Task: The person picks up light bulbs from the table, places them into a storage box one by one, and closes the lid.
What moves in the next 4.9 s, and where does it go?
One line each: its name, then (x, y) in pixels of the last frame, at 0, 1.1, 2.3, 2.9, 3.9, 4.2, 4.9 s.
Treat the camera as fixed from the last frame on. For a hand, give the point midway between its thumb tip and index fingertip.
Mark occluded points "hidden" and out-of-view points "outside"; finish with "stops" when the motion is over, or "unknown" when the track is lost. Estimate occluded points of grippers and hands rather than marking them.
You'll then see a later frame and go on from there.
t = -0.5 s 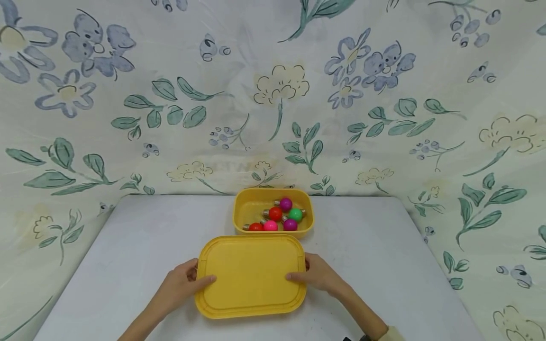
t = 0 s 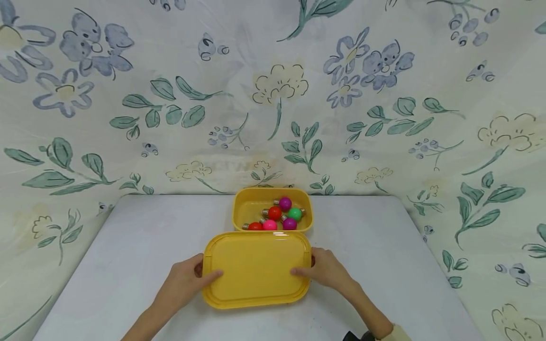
yellow plastic lid: (257, 270) (259, 256) (258, 257) (258, 258) (258, 259) (259, 259) (256, 253)
left hand: (203, 270) (201, 264) (197, 257) (197, 255) (200, 250) (201, 250) (196, 243)
right hand: (281, 263) (288, 254) (290, 253) (291, 252) (291, 258) (291, 258) (287, 254)

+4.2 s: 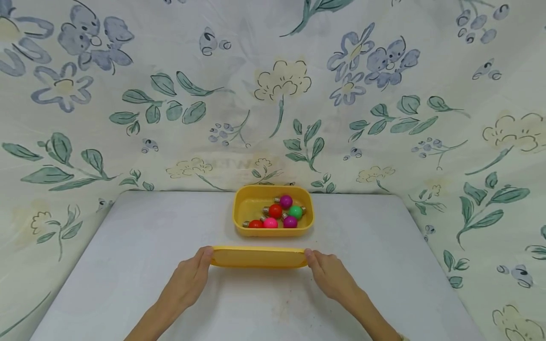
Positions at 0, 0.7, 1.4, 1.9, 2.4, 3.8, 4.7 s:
yellow plastic lid: (259, 258) (257, 251) (259, 243) (264, 237) (268, 232) (278, 220) (276, 217)
left hand: (202, 247) (196, 241) (196, 235) (202, 234) (211, 232) (228, 229) unknown
right hand: (292, 257) (288, 253) (292, 247) (295, 241) (297, 238) (299, 227) (294, 225)

